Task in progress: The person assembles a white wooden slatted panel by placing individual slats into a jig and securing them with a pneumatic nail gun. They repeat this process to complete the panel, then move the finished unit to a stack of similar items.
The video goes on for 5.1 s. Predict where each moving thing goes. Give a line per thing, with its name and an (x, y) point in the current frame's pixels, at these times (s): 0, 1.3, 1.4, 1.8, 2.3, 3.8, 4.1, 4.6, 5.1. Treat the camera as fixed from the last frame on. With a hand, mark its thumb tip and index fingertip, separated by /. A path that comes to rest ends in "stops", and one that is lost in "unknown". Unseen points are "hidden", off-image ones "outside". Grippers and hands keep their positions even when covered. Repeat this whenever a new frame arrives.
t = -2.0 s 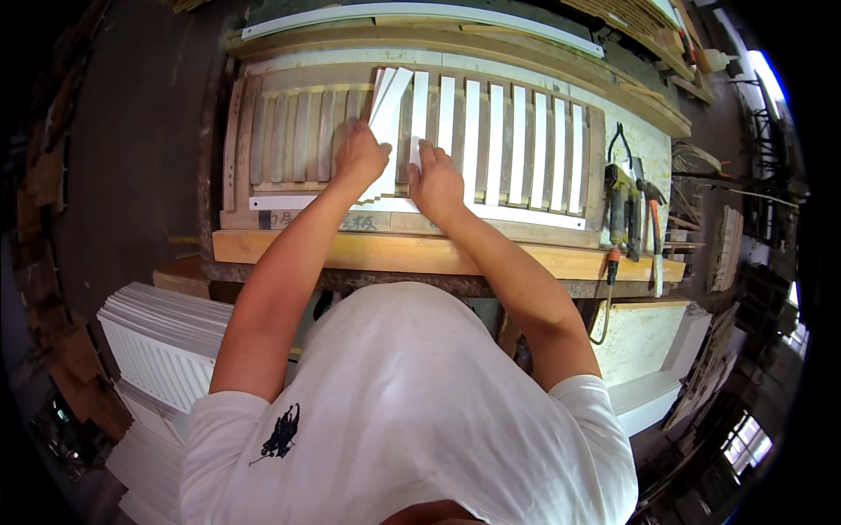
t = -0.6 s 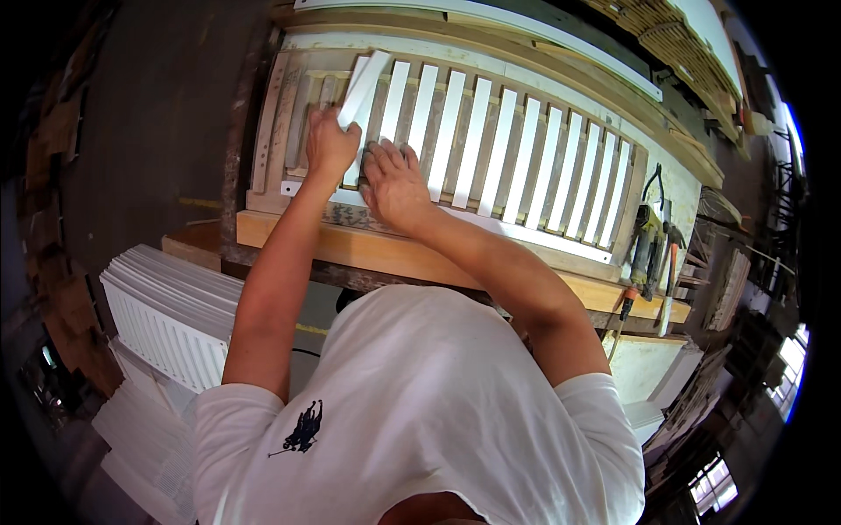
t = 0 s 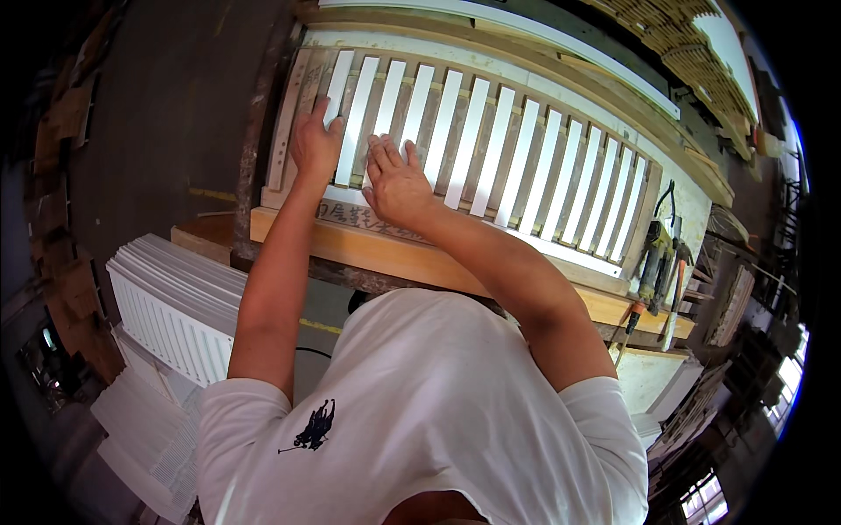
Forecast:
long white wooden rail: (523, 24) (523, 24) (523, 24) (523, 35) (512, 84) (516, 93) stops
yellow-green pneumatic nail gun: (654, 262) (654, 262) (654, 262) (654, 262) (654, 262) (654, 262) (654, 262) (651, 258) (682, 249)
left hand: (341, 120)/(328, 99) (345, 133)/(336, 109) (332, 87)/(316, 69) (331, 9)/(325, 4) (327, 55)/(333, 38) (494, 177)/(497, 136) (512, 189)/(514, 143) (489, 178)/(502, 139) (621, 231)/(615, 193)
right hand: (369, 188)/(373, 154) (497, 135)/(514, 111) (610, 101)/(631, 100) (673, 122)/(675, 121) (654, 162)/(655, 159) (609, 189)/(631, 180) (607, 194)/(627, 186) (640, 252)/(658, 244) (678, 246)/(672, 239)

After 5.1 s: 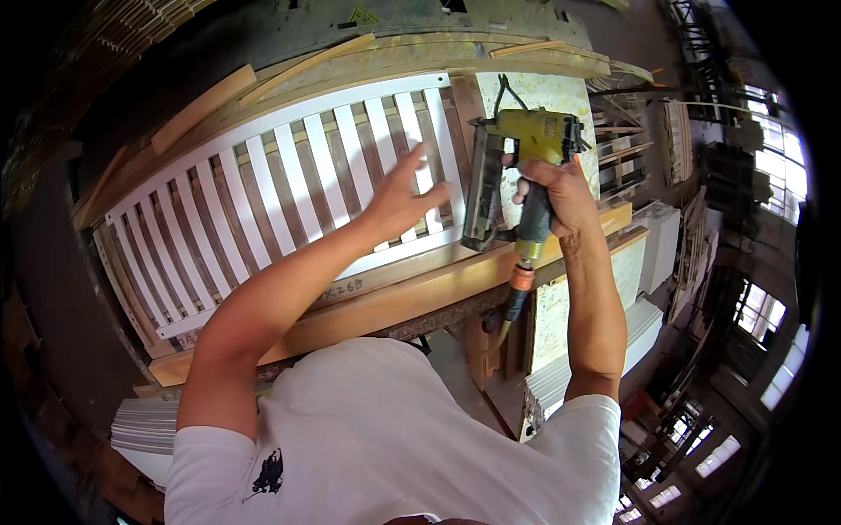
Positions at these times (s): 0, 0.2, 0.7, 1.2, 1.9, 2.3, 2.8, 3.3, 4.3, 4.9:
yellow-green pneumatic nail gun: (526, 171) (501, 134) (472, 109) (465, 108) (436, 112) (402, 114) (382, 120) (349, 126) (275, 155) (244, 171)
left hand: (442, 189)/(419, 145) (486, 166)/(473, 135) (461, 144)/(454, 129) (460, 143)/(450, 131) (444, 149)/(425, 137) (415, 151)/(408, 136) (407, 152)/(399, 138) (390, 156)/(378, 143) (347, 167)/(341, 152) (330, 169)/(326, 157)
right hand: (525, 165)/(515, 158) (494, 138)/(488, 135) (465, 113)/(460, 111) (460, 115)/(458, 117) (437, 125)/(428, 117) (409, 128)/(404, 122) (395, 131)/(389, 124) (370, 135)/(368, 131) (322, 142)/(324, 149) (296, 151)/(301, 157)

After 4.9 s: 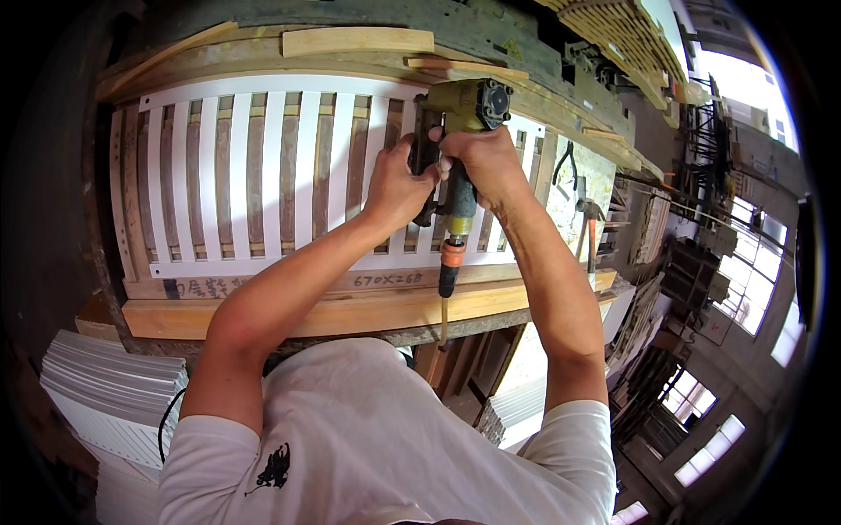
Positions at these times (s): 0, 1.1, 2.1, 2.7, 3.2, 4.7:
yellow-green pneumatic nail gun: (457, 142) (428, 133) (366, 120) (329, 114) (300, 109) (249, 102)
left hand: (437, 163)/(433, 151) (413, 159)/(405, 143) (354, 152)/(351, 133) (323, 143)/(318, 127) (306, 145)/(298, 127) (263, 133)/(251, 117)
right hand: (439, 137)/(443, 145) (406, 130)/(408, 136) (334, 123)/(338, 126) (296, 119)/(300, 122) (265, 118)/(269, 121) (208, 117)/(214, 120)

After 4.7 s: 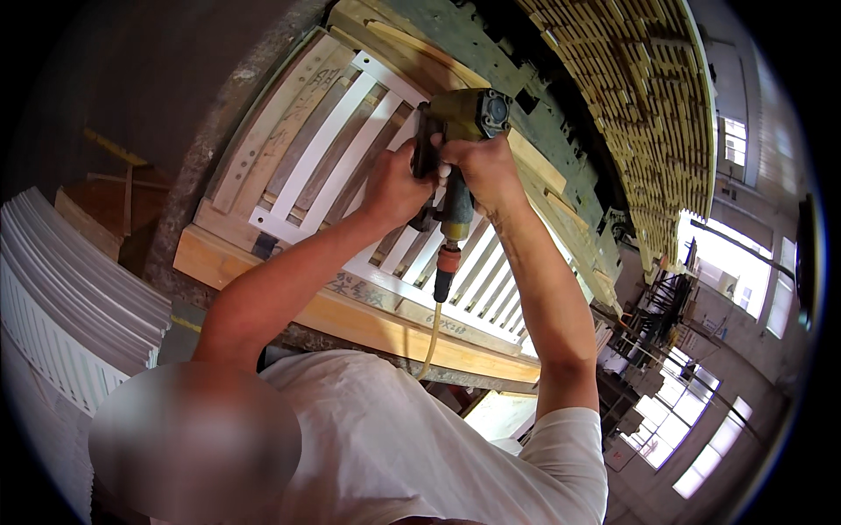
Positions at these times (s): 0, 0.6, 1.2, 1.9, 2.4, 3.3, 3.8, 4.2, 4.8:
yellow-green pneumatic nail gun: (459, 151) (445, 134) (428, 112) (421, 110) (499, 241) (508, 342) (493, 386) (492, 378) (523, 354)
strip of metal nails: hidden hidden hidden hidden hidden hidden (561, 281) (562, 272) (542, 324)
left hand: (434, 172)/(429, 151) (426, 161)/(418, 135) (408, 141)/(401, 119) (409, 138)/(399, 120) (465, 289)/(455, 212) (503, 342)/(513, 326) (549, 290)/(550, 284) (549, 285)/(549, 282) (544, 331)/(549, 326)
right hand: (439, 141)/(441, 147) (424, 130)/(426, 139) (400, 107)/(405, 119) (403, 114)/(401, 117) (518, 242)/(498, 209) (519, 349)/(517, 334) (494, 397)/(501, 381) (499, 389)/(504, 374) (535, 355)/(536, 347)

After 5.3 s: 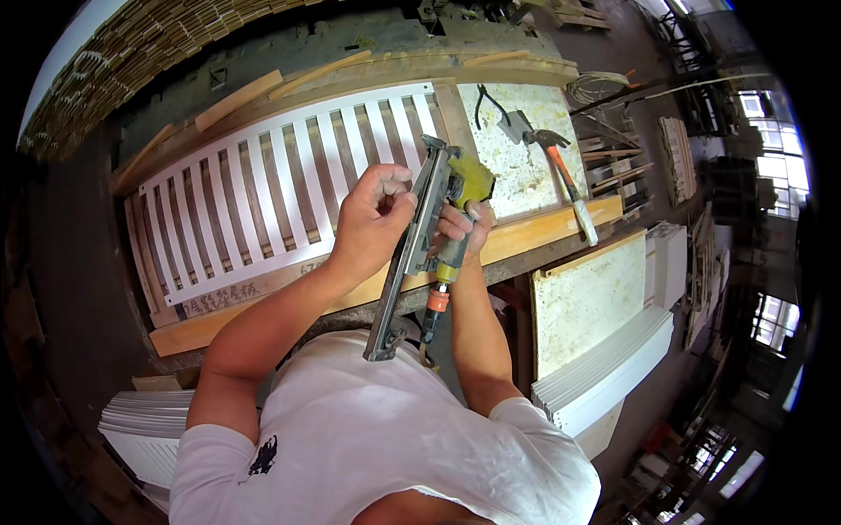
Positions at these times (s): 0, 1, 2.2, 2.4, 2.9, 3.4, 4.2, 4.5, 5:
yellow-green pneumatic nail gun: (444, 213) (439, 198) (504, 241) (490, 236) (491, 235) (473, 238) (452, 241) (446, 242) (423, 247)
left hand: (410, 196)/(407, 173) (410, 321)/(416, 282) (485, 264)/(471, 232) (478, 254)/(471, 232) (478, 253)/(465, 232) (464, 256)/(450, 234) (437, 266)/(425, 244) (436, 265)/(418, 239) (413, 271)/(398, 249)
right hand: (476, 202)/(450, 184) (474, 186)/(445, 171) (497, 236)/(492, 230) (480, 233)/(475, 227) (479, 233)/(475, 225) (464, 240)/(458, 232) (434, 246)/(430, 238) (429, 247)/(425, 238) (407, 252)/(403, 246)

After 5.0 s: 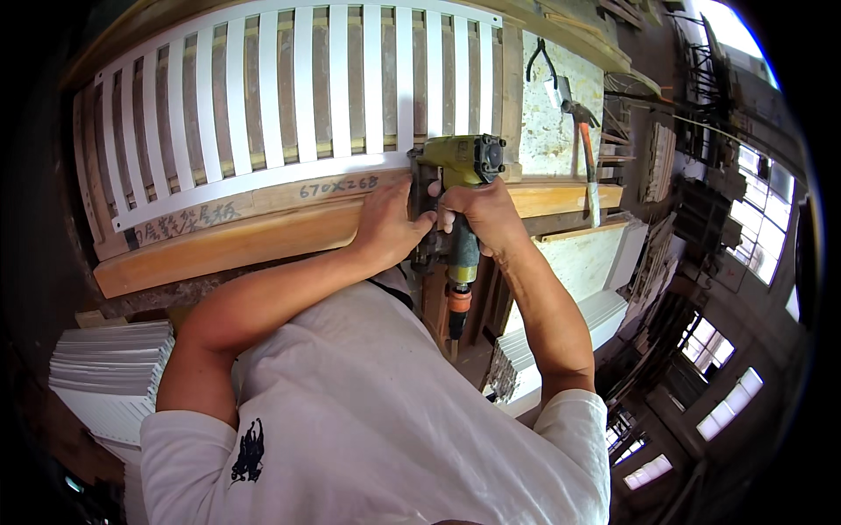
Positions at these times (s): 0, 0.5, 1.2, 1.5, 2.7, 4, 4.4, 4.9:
yellow-green pneumatic nail gun: (456, 193) (431, 192) (398, 195) (371, 196) (297, 203) (231, 207) (227, 207) (199, 205)
left hand: (435, 215)/(417, 184) (404, 218)/(385, 188) (376, 221)/(357, 190) (353, 229)/(338, 198) (288, 235)/(273, 204) (240, 240)/(213, 210) (240, 237)/(212, 205) (221, 235)/(190, 209)
right hand: (444, 197)/(439, 188) (414, 199)/(409, 187) (379, 203)/(374, 192) (351, 206)/(346, 194) (271, 218)/(267, 208) (211, 228)/(210, 214) (203, 227)/(206, 221) (179, 229)/(182, 221)

